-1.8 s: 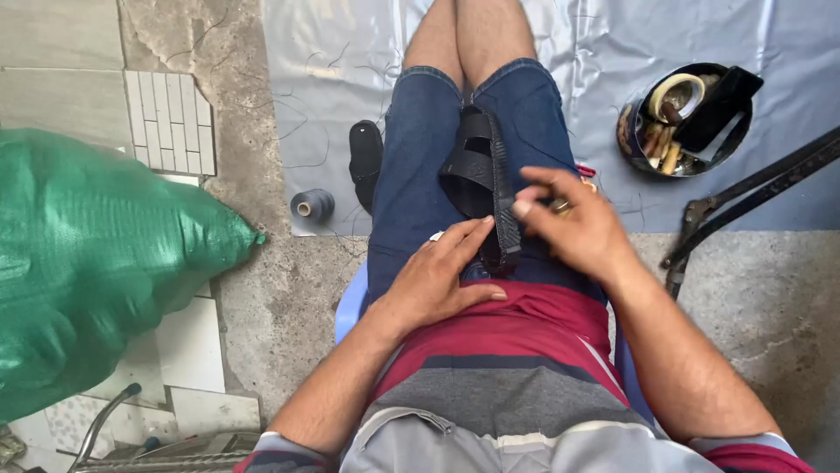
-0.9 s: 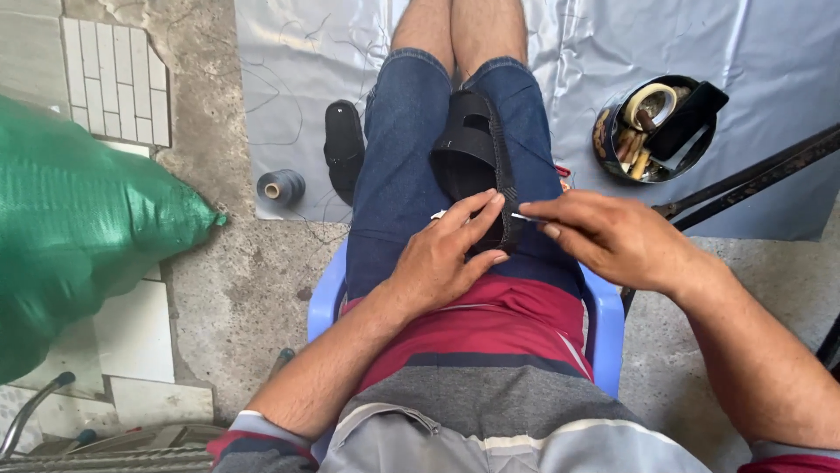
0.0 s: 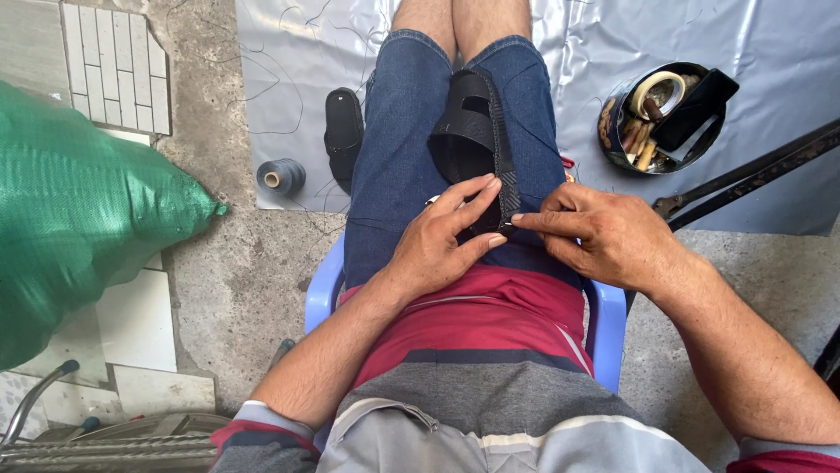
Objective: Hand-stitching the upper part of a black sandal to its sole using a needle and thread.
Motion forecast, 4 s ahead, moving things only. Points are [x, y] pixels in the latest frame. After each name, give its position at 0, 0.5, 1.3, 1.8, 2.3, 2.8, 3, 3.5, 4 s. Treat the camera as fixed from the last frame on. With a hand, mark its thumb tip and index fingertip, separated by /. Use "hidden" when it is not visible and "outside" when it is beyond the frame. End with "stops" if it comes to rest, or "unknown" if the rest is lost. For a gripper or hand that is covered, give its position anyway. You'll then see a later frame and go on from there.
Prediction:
stitching awl: [520, 227] [520, 227] [545, 220] [533, 222] [519, 228] [507, 233] [502, 234] [526, 239] [550, 244]
left hand: [499, 238]/[499, 180] [505, 241]/[505, 182] [532, 233]/[533, 176] [521, 244]/[523, 181] [500, 246]/[504, 237] [504, 241]/[514, 229] [480, 234]/[490, 206] [496, 228]/[523, 208] [490, 254]/[503, 193]
right hand: [543, 230]/[518, 221] [546, 234]/[524, 225] [556, 228]/[543, 218] [538, 232]/[532, 219] [534, 245]/[524, 229] [523, 255]/[512, 237] [521, 254]/[507, 237] [593, 272]/[559, 228] [517, 246]/[514, 242]

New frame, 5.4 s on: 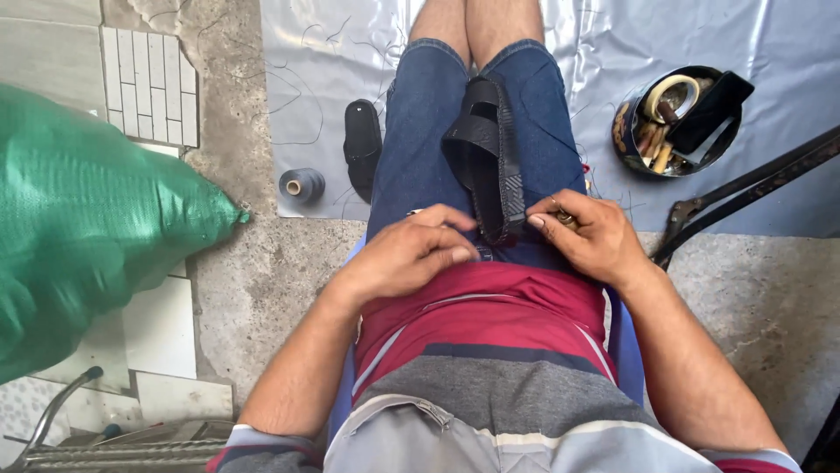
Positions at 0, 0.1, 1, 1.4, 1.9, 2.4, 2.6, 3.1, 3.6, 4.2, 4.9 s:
black slide sandal: [487, 158] [487, 158] [484, 151] [482, 154] [484, 153] [487, 150] [494, 148] [500, 140] [497, 149] [487, 157] [490, 158]
stitching awl: [564, 218] [565, 218] [580, 231] [596, 182] [529, 226] [534, 223] [543, 224] [549, 224] [528, 231] [504, 241] [510, 237]
left hand: [466, 254]/[476, 254] [459, 284]/[473, 292] [494, 239]/[503, 197] [244, 166]/[241, 157] [500, 248]/[494, 178] [514, 241]/[510, 179] [524, 243]/[525, 183] [536, 233]/[539, 177] [512, 248]/[509, 205] [453, 280]/[452, 274] [438, 232]/[436, 228]
right hand: [532, 221]/[529, 213] [536, 221]/[531, 213] [548, 243]/[553, 247] [605, 195]/[582, 163] [555, 236]/[519, 220] [564, 231]/[529, 218] [571, 235]/[540, 217] [565, 235]/[548, 221] [547, 247]/[532, 230] [524, 259]/[509, 242] [524, 253]/[515, 240]

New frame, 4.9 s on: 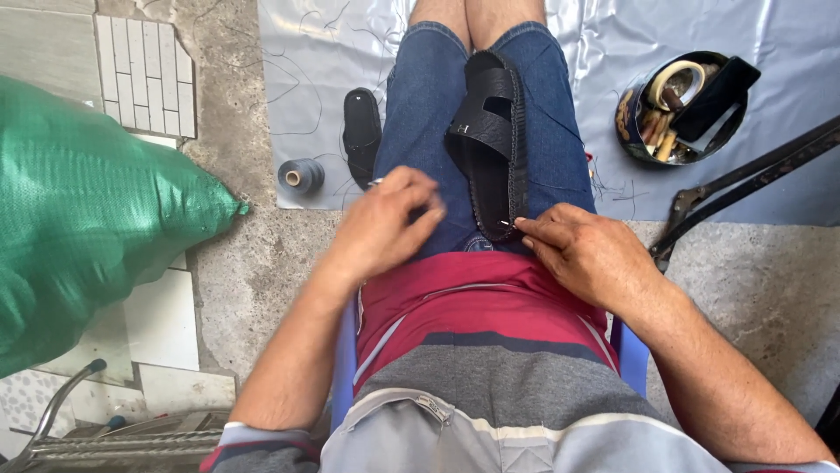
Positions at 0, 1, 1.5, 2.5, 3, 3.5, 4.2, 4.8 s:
stitching awl: [512, 225] hidden hidden [572, 218] [694, 228] [569, 222] [565, 235] [566, 227]
left hand: [438, 219]/[437, 215] [508, 241]/[518, 229] [505, 221]/[530, 202] [480, 248]/[487, 183] [466, 214]/[469, 198] [466, 235]/[474, 225] [492, 257]/[491, 201] [493, 238]/[501, 200]
right hand: [526, 240]/[516, 227] [525, 242]/[516, 226] [571, 262]/[537, 225] [542, 222]/[533, 224] [703, 172]/[694, 179] [550, 227]/[547, 197] [530, 240]/[526, 230] [529, 236]/[534, 233]

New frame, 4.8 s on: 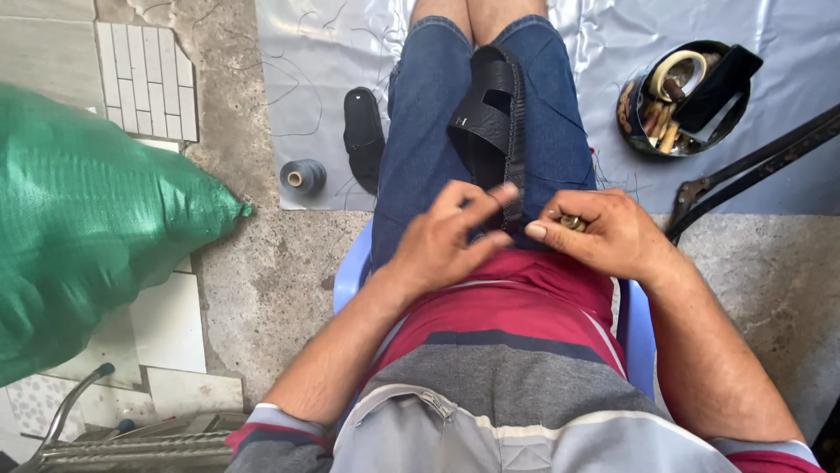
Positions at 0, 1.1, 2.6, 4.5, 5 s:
stitching awl: [571, 222] [523, 222] [519, 227] [516, 241] [540, 232]
left hand: [498, 235]/[505, 197] [511, 237]/[514, 178] [489, 251]/[491, 245] [482, 255]/[494, 196] [478, 237]/[486, 219]
right hand: [534, 232]/[538, 230] [549, 233]/[524, 221] [548, 250]/[524, 227] [504, 246]/[492, 232] [781, 184]/[783, 131]

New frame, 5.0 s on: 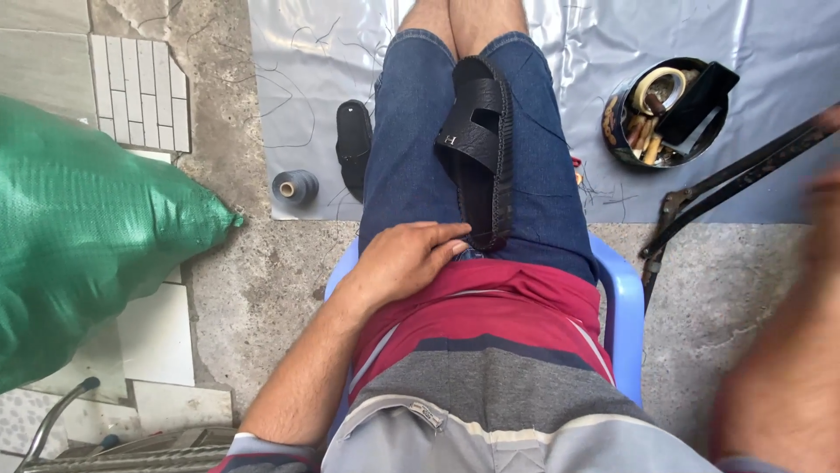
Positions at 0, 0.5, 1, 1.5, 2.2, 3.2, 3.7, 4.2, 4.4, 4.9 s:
stitching awl: [523, 236] [544, 229] [542, 227] [555, 192] [511, 227] [512, 222] [505, 225] [504, 225] [503, 226] [532, 221]
left hand: [462, 241]/[470, 223] [451, 267]/[466, 276] [478, 228]/[488, 210] [367, 178]/[385, 174] [491, 248]/[495, 181] [508, 241]/[508, 181] [493, 241]/[493, 230] [489, 238]/[496, 235] [484, 227]/[490, 200] [494, 213]/[516, 187]
right hand: [754, 188]/[754, 137] [516, 231]/[517, 223] [514, 232]/[515, 227] [558, 214]/[535, 186] [534, 236]/[511, 226] [531, 231]/[518, 222] [523, 238]/[511, 226] [518, 240]/[507, 229] [519, 240]/[508, 227] [604, 234]/[572, 207]

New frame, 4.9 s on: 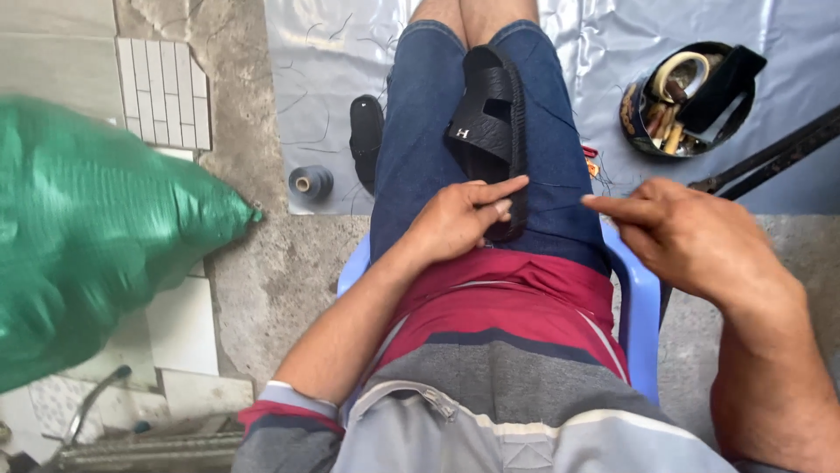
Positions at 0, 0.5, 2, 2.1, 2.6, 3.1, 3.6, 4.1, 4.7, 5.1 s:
black slide sandal: [490, 139] [486, 143] [490, 151] [490, 151] [485, 157] [483, 147] [483, 147] [482, 140] stops
stitching awl: [539, 216] [570, 211] [556, 209] [554, 212] [546, 221] [590, 170] [544, 206] [520, 217] stops
left hand: [501, 208]/[523, 183] [482, 247]/[493, 194] [434, 190]/[459, 187] [476, 213]/[482, 184] [486, 222]/[493, 204] [288, 165]/[306, 159] [412, 209]/[429, 180] [499, 237]/[497, 173] [517, 233]/[517, 176] [513, 236]/[510, 174]
right hand: [612, 228]/[580, 201] [538, 216]/[530, 220] [533, 214]/[525, 204] [528, 217]/[521, 210] [521, 228]/[525, 228] [581, 180]/[562, 165] [545, 221]/[529, 201] [535, 222]/[512, 212] [543, 222]/[525, 212] [533, 222]/[520, 213]

